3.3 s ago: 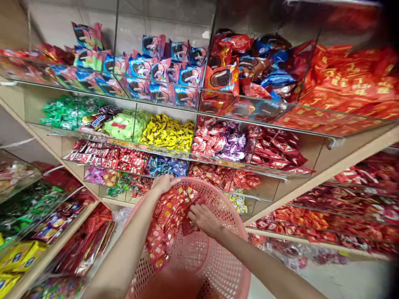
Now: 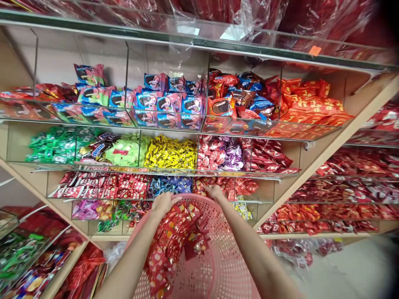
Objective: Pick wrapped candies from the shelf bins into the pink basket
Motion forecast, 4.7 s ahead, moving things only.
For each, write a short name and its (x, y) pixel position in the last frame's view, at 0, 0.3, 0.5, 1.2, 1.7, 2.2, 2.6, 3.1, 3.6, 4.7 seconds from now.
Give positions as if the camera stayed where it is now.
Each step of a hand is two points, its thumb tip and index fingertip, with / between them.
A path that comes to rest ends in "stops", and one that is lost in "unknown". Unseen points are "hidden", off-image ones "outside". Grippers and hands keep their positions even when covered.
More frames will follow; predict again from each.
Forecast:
pink perforated plastic basket: (193, 257) (192, 258) (195, 259) (192, 260) (191, 263) (191, 267) (192, 270) (191, 269) (193, 272) (193, 272)
red candy packet with yellow print: hidden hidden (207, 186) (197, 230) (194, 236) (192, 243) stops
red candy packet with yellow print: (199, 246) (198, 242) (200, 242) (200, 243) (203, 261) (198, 264) (188, 263) (182, 267) (178, 289) hidden

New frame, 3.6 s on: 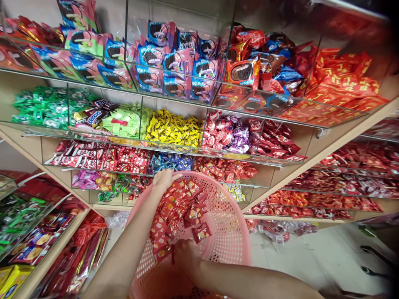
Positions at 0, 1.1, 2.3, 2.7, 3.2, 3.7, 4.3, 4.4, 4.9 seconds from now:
pink perforated plastic basket: (188, 239) (188, 239) (189, 237) (190, 233) (190, 227) (190, 222) (188, 231) stops
red candy packet with yellow print: (201, 233) (203, 228) (208, 220) stops
red candy packet with yellow print: hidden hidden hidden hidden hidden (197, 166) (213, 191) (213, 200) (209, 206)
right hand: (182, 253)/(181, 252) (216, 226)/(214, 224) (211, 240)/(206, 230) (213, 213)/(208, 209) (214, 227)/(212, 227) (197, 166)/(199, 169) (221, 190)/(223, 193) (219, 199)/(222, 202) (215, 203)/(217, 206)

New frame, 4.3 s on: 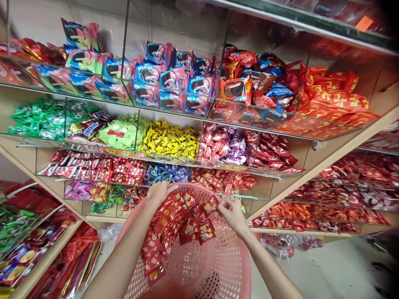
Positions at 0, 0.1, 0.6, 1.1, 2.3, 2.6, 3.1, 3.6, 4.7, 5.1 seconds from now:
red candy packet with yellow print: (211, 205) (211, 214) (206, 220) (205, 223) (206, 225) (206, 225) hidden hidden hidden hidden
red candy packet with yellow print: hidden hidden hidden hidden hidden (220, 187) (214, 216) (206, 222) stops
right hand: (219, 204)/(221, 208) (217, 213)/(220, 217) (213, 217)/(215, 221) (218, 221)/(215, 225) (207, 177)/(209, 179) (219, 185)/(223, 187) (216, 220)/(220, 225) (209, 222)/(213, 226) (210, 184)/(215, 178) (214, 182)/(219, 177)

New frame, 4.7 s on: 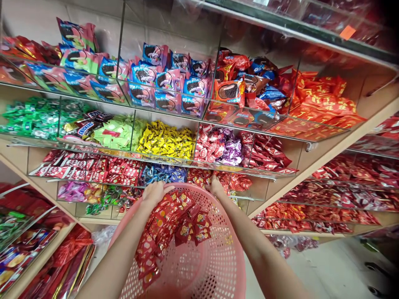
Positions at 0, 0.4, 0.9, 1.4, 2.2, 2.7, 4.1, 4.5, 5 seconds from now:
red candy packet with yellow print: (209, 180) (213, 180) (193, 220) (186, 220) (183, 225) (180, 230) (180, 260) stops
right hand: (207, 185)/(211, 179) (210, 183)/(215, 178) (198, 231)/(192, 223) (186, 226)/(182, 223) (187, 238)/(178, 224) (182, 243)/(178, 226) (209, 212)/(212, 206) (211, 210)/(208, 207) (186, 253)/(182, 250)

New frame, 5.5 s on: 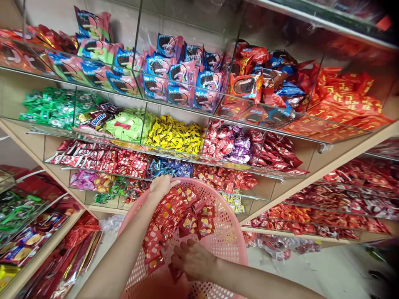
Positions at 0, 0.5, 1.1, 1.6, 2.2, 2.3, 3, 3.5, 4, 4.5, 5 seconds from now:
right hand: (182, 271)/(178, 260) (218, 205)/(216, 199) (215, 207)/(212, 204) (211, 213)/(211, 217) (214, 214)/(216, 218) (210, 221)/(209, 224) (210, 223)/(203, 215) (210, 220)/(202, 217) (208, 222)/(201, 218) (202, 221)/(203, 214) (198, 219)/(200, 213)

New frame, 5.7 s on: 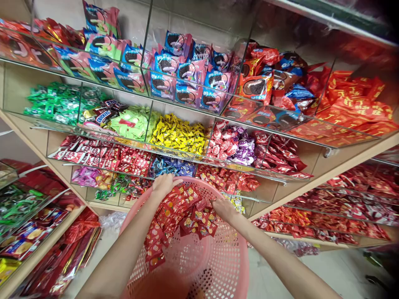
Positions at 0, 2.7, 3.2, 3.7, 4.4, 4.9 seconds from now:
pink perforated plastic basket: (185, 243) (184, 243) (184, 239) (184, 239) (183, 232) (184, 233)

